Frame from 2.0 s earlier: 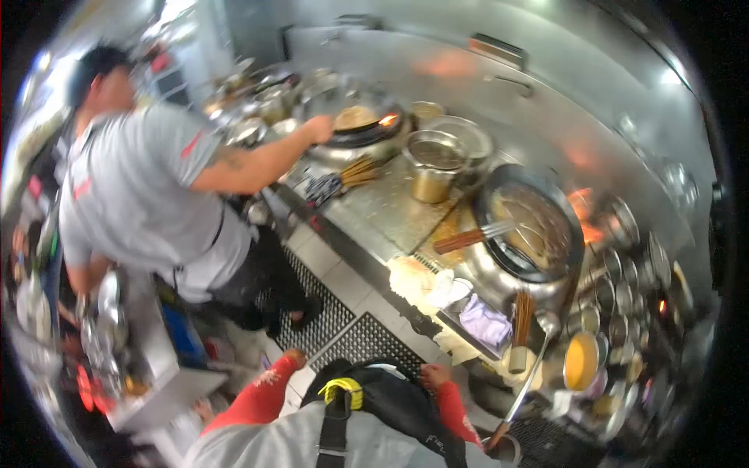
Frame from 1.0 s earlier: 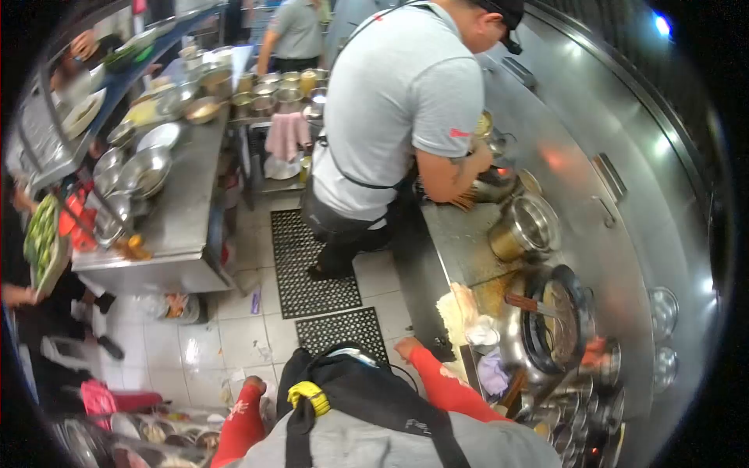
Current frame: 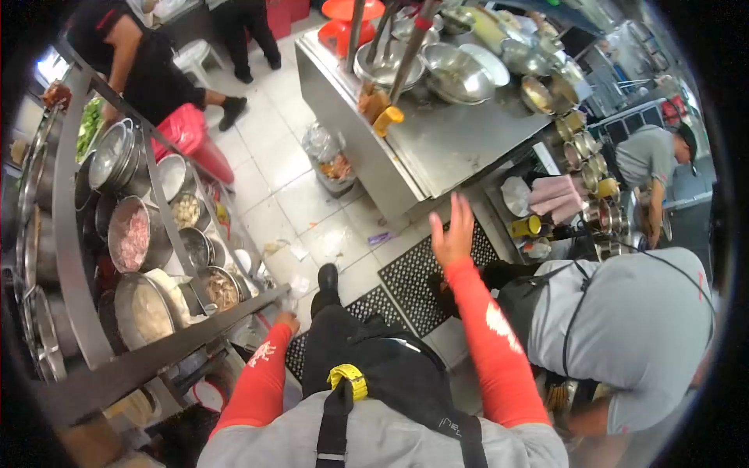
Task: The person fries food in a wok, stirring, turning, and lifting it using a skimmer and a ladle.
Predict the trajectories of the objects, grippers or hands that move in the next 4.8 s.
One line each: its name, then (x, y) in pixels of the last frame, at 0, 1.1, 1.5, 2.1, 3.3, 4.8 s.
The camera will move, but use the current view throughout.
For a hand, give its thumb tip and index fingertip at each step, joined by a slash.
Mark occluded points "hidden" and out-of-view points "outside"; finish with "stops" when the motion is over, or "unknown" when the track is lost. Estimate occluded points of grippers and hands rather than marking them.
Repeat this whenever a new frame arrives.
left hand: (294, 321)/(294, 317) (296, 272)/(295, 273) (289, 247)/(290, 245) (325, 296)/(326, 293) outside outside
right hand: (435, 219)/(456, 198) (388, 161)/(415, 131) (388, 211)/(404, 196) (396, 413)/(390, 414) outside outside

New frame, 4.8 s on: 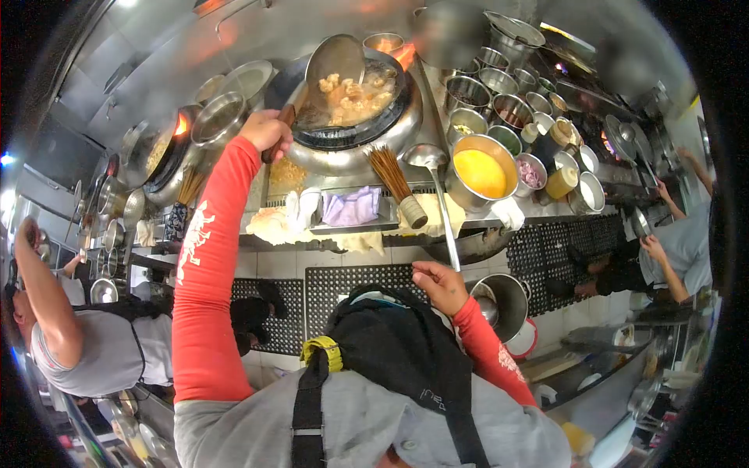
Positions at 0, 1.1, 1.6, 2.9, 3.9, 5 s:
wire skimmer with wooden handle: (314, 89) (306, 69) (303, 86) (288, 102) (293, 97) (321, 94)
long steel ladle: (444, 211) (444, 211) (443, 211) (441, 205) (381, 97) (432, 118)
left hand: (289, 133)/(294, 122) (280, 122)/(286, 108) (280, 118)/(285, 115) (253, 151)/(261, 141) (264, 138)/(275, 135) (291, 141)/(294, 116)
right hand: (418, 278)/(415, 268) (433, 274)/(431, 265) (442, 286)/(443, 279) (441, 265)/(444, 255) (371, 164)/(383, 135) (446, 177)/(441, 150)

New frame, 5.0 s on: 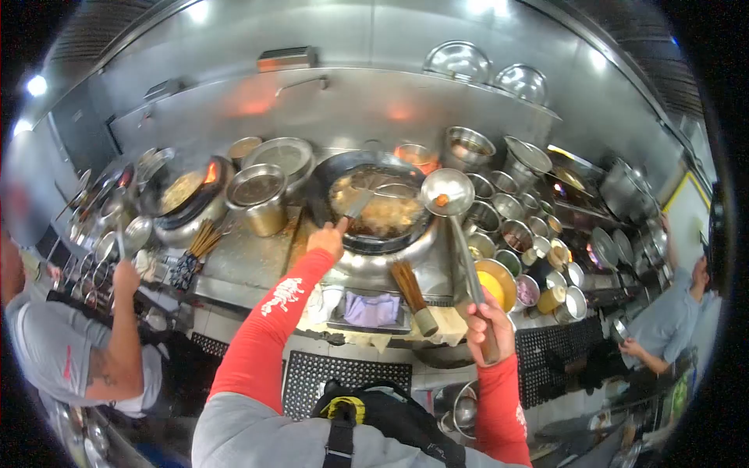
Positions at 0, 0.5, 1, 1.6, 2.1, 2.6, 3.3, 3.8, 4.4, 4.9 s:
wire skimmer with wooden handle: (365, 200) (359, 211) (359, 211) (359, 211) (361, 193) (359, 206) (344, 219) (348, 224) stops
long steel ladle: (463, 248) (343, 197) (281, 191) (425, 182) (447, 195) (445, 206) (410, 200) (395, 187) (343, 161) (272, 171)
round fine-mesh strainer: (255, 186) (255, 186) (231, 180) (256, 186) stops
left hand: (337, 241)/(344, 218) (239, 218)/(246, 216) (204, 226)/(208, 217) (310, 251)/(304, 237) (334, 234)/(342, 209) (342, 254)/(344, 228) (311, 274)/(313, 247) (256, 331)/(251, 314) (254, 379)/(252, 369) (263, 436)/(259, 431)
right hand: (486, 307)/(482, 284) (368, 242)/(361, 223) (284, 233)/(293, 210) (427, 226)/(438, 206) (455, 242)/(462, 221) (455, 246)/(460, 225) (416, 217)/(417, 216) (416, 180)/(410, 182) (350, 150)/(343, 152) (270, 166)/(271, 169)

